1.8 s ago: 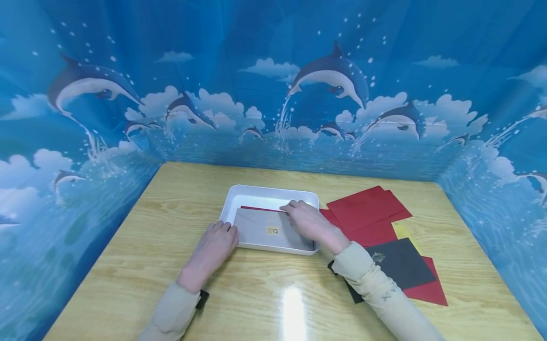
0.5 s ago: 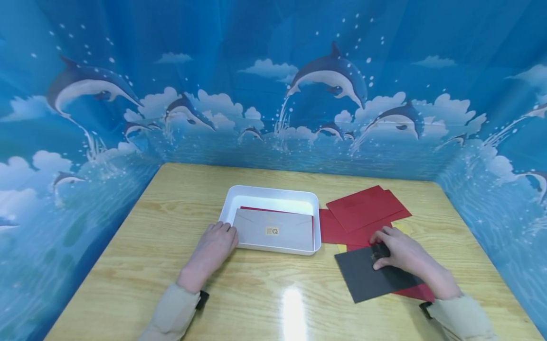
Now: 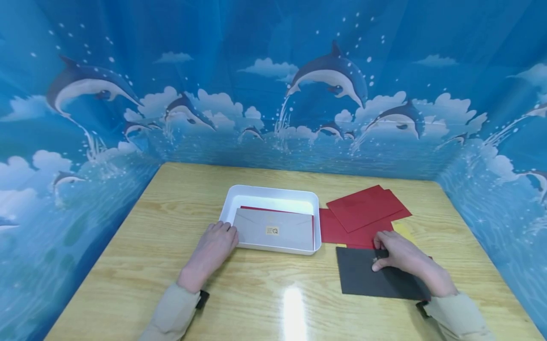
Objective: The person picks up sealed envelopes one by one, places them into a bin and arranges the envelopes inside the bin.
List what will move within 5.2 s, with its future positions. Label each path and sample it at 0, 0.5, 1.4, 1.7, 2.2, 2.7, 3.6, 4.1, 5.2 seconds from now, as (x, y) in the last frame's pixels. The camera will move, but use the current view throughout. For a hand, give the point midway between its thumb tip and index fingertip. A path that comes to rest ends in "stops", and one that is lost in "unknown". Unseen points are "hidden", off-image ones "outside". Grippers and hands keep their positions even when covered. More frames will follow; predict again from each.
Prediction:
black envelope with gold emblem: (386, 273) (385, 269) (391, 249) (383, 237) (349, 214) (309, 199) (276, 217) (275, 228) (274, 228)
right hand: (374, 261) (374, 250) (375, 226) (366, 213) (339, 192) (306, 182) (279, 200) (281, 213) (353, 215)

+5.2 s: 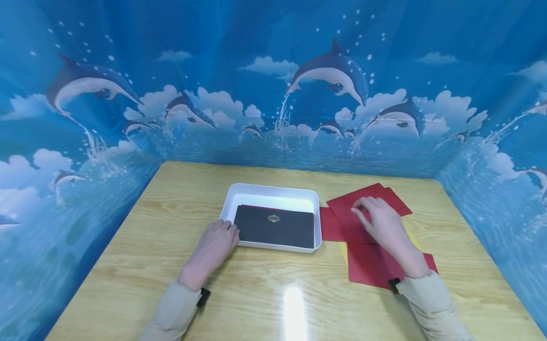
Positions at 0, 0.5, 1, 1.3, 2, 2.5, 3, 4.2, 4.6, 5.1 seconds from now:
red envelope: (392, 271) (392, 271) (397, 274) (393, 276) (389, 268) (385, 257) (375, 240) (305, 205) (280, 200) (277, 220)
right hand: (353, 213) (388, 244) (392, 260) (392, 264) (386, 249) (384, 238) (375, 224) (310, 191) (289, 190) (280, 203)

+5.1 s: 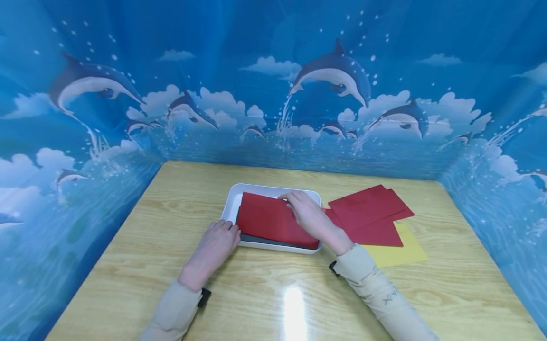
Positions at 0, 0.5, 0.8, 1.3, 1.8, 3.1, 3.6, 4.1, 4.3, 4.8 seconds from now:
red envelope: (366, 207) (366, 207) (366, 207) (366, 207) (366, 207) (366, 213) (372, 224) (376, 232) (376, 233) (377, 237)
red envelope: (400, 213) (400, 213) (400, 213) (400, 213) (400, 213) (400, 213) (400, 209) (380, 208) stops
yellow envelope: (389, 252) (389, 252) (389, 252) (389, 252) (389, 252) (389, 252) (377, 262) (375, 268) stops
right hand: (282, 204) (284, 208) (286, 210) (295, 209) (326, 192) (359, 200) (364, 208) (367, 219) (367, 223) (370, 229)

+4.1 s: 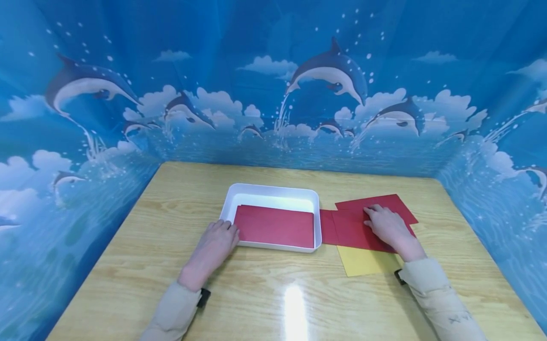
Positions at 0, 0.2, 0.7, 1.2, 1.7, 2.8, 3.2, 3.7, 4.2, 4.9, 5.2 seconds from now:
red envelope: (373, 230) (373, 231) (375, 235) (376, 241) (376, 243) (377, 245) (376, 244) (381, 240) (383, 234) (364, 225) (348, 221)
right hand: (365, 217) (365, 221) (368, 227) (372, 236) (371, 237) (374, 228) (370, 226) (376, 220) (378, 212) (359, 203) (343, 199)

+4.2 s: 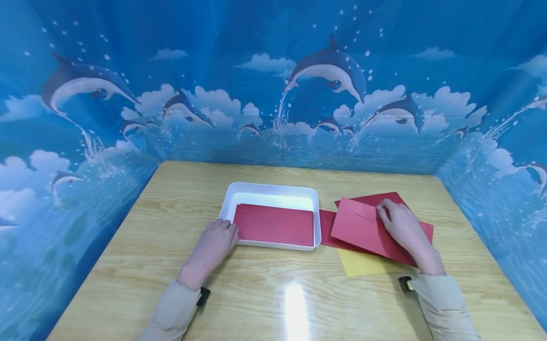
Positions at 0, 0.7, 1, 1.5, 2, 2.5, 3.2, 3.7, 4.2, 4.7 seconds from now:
red envelope: (382, 232) (363, 223) (347, 219) (320, 216) (294, 211) (277, 208) (274, 225) stops
right hand: (378, 210) (358, 201) (343, 198) (316, 195) (293, 191) (281, 192) (282, 210) (306, 203) (350, 199) (357, 213)

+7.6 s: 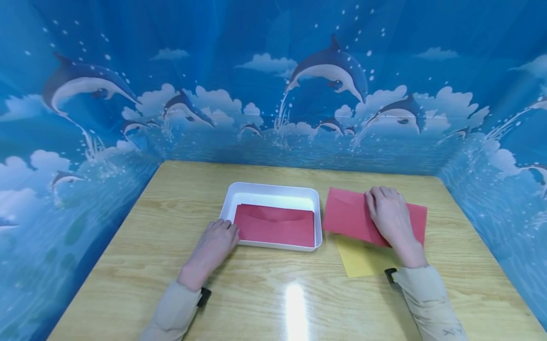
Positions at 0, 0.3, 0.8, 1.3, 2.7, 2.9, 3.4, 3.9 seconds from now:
red envelope: (374, 220) (359, 208) (310, 208) (281, 212) (275, 225) stops
right hand: (368, 196) (355, 186) (307, 186) (281, 193) (299, 209) (314, 211) (355, 219) (370, 238)

